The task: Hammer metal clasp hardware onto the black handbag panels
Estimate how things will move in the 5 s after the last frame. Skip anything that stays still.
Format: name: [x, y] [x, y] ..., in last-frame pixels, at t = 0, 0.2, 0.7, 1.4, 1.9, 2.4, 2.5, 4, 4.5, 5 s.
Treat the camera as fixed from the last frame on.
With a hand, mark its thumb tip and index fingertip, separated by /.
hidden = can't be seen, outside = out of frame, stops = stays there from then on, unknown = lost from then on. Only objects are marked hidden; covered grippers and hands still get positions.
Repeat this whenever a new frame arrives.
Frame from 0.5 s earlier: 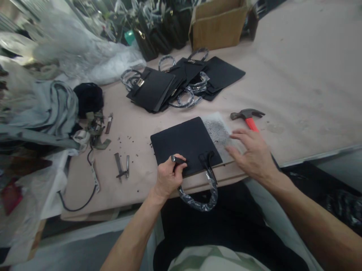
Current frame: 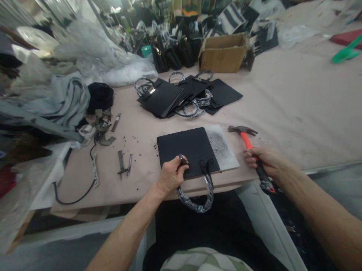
claw hammer with red and black handle: [249, 146] [246, 135] [247, 135] [228, 153] [213, 143] [213, 142] [213, 142] hidden [211, 150] [209, 148]
flat metal punch: [183, 159] [183, 158] [185, 160] [184, 161] [181, 165] [181, 164] [182, 164] [191, 160] [190, 162] [150, 151]
left hand: [186, 164]/[188, 162] [185, 164]/[187, 163] [186, 165]/[189, 164] [187, 166]/[189, 164] [185, 167]/[187, 164] [186, 166]/[189, 163] [187, 165]/[189, 163] [191, 165]/[194, 163] [191, 165]/[193, 163] [155, 154]/[155, 154]
right hand: [245, 146]/[249, 151] [239, 140]/[244, 146] [241, 156]/[247, 168] [233, 164]/[242, 172] [209, 154]/[215, 154] stops

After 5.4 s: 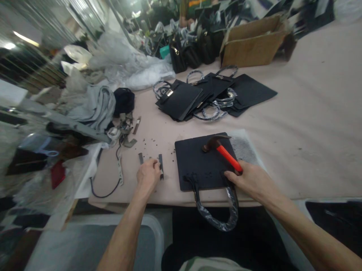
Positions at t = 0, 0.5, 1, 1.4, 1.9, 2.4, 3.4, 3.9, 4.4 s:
claw hammer with red and black handle: [231, 160] [230, 158] [230, 159] [229, 159] [229, 160] [232, 158] [267, 154] [284, 153] [284, 159]
thin round metal punch: [149, 166] [149, 166] [150, 162] [191, 163] [201, 166] [204, 170] [209, 172] [208, 174] [200, 166]
left hand: [158, 164]/[159, 164] [142, 163]/[140, 168] [153, 163]/[149, 167] [195, 160]/[192, 161] [203, 166]/[205, 168] [206, 171]/[209, 174] [208, 175]/[211, 177] [208, 175]/[212, 176] [199, 165]/[202, 169]
right hand: [226, 170]/[234, 173] [226, 166]/[234, 175] [226, 167]/[233, 172] [226, 167]/[232, 172] [226, 167]/[233, 172] [236, 165]/[243, 175] unknown

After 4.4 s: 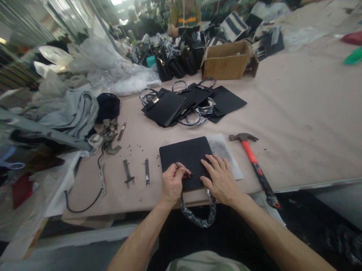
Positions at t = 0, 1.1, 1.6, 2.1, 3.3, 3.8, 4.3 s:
plain black handbag panel with handle: [186, 162] [175, 176] outside hidden hidden hidden hidden
black handbag panel with metal clasp: [165, 108] [165, 108] [165, 108] [165, 108] [192, 152] [190, 160] [190, 158]
thin round metal punch: [183, 169] hidden [158, 163] stops
left hand: [182, 168]/[185, 172] [147, 185]/[150, 186] unknown
right hand: [202, 177]/[201, 162] [209, 168]/[205, 158] unknown

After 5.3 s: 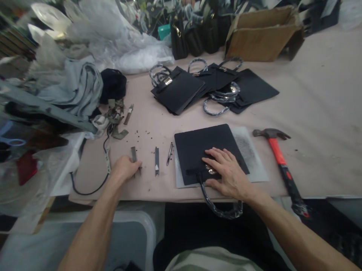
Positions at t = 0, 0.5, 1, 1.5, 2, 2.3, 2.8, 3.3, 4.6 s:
cross-shaped metal pronged punch: [135, 158] [156, 156] [175, 175] [177, 178] [176, 181] [179, 174] [186, 172] [186, 171] [189, 166]
left hand: [140, 162]/[134, 167] [165, 161]/[163, 158] [183, 175]/[183, 171] [185, 176]/[186, 173] [184, 177]/[186, 174] [186, 173]/[189, 171] [190, 172]/[194, 171] stops

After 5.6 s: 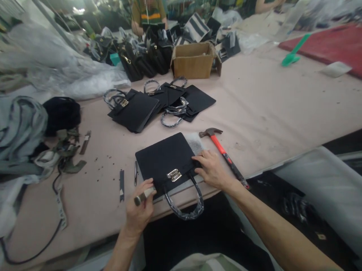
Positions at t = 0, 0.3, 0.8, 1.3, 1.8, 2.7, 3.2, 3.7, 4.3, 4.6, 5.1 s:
cross-shaped metal pronged punch: [145, 195] [136, 180] [169, 159] [177, 158] [184, 168] [187, 172] [188, 172] [188, 174] [188, 176] [187, 176] [186, 173]
left hand: [150, 190]/[152, 186] [151, 178]/[151, 174] [180, 162]/[181, 160] [185, 163]/[187, 161] [190, 166]/[192, 163] stops
right hand: [196, 169]/[191, 160] [198, 171]/[196, 171] [200, 174]/[192, 173] [200, 173]/[192, 173] [202, 175]/[192, 173] [207, 171]/[201, 167] [206, 170]/[199, 166] [204, 170]/[197, 165] [203, 169]/[193, 166] [195, 160]/[191, 165] [191, 157]/[190, 158]

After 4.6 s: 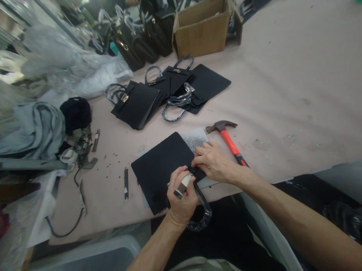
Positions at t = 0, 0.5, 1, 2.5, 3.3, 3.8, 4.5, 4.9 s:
claw hammer with red and black handle: [232, 146] [232, 146] [230, 144] [266, 193] [242, 149] stops
black handbag panel with metal clasp: [165, 169] [165, 169] [165, 169] [165, 169] [165, 169] [166, 168] [173, 158] [166, 164]
cross-shaped metal pronged punch: [184, 184] [183, 181] [190, 172] [190, 172] [179, 167] [139, 182] [95, 197] [95, 197]
right hand: [197, 162]/[193, 168] [193, 159]/[192, 160] [222, 153]/[225, 148] outside [201, 179]/[193, 167] [199, 180]/[190, 166] [192, 184]/[187, 174] [194, 175]/[188, 172]

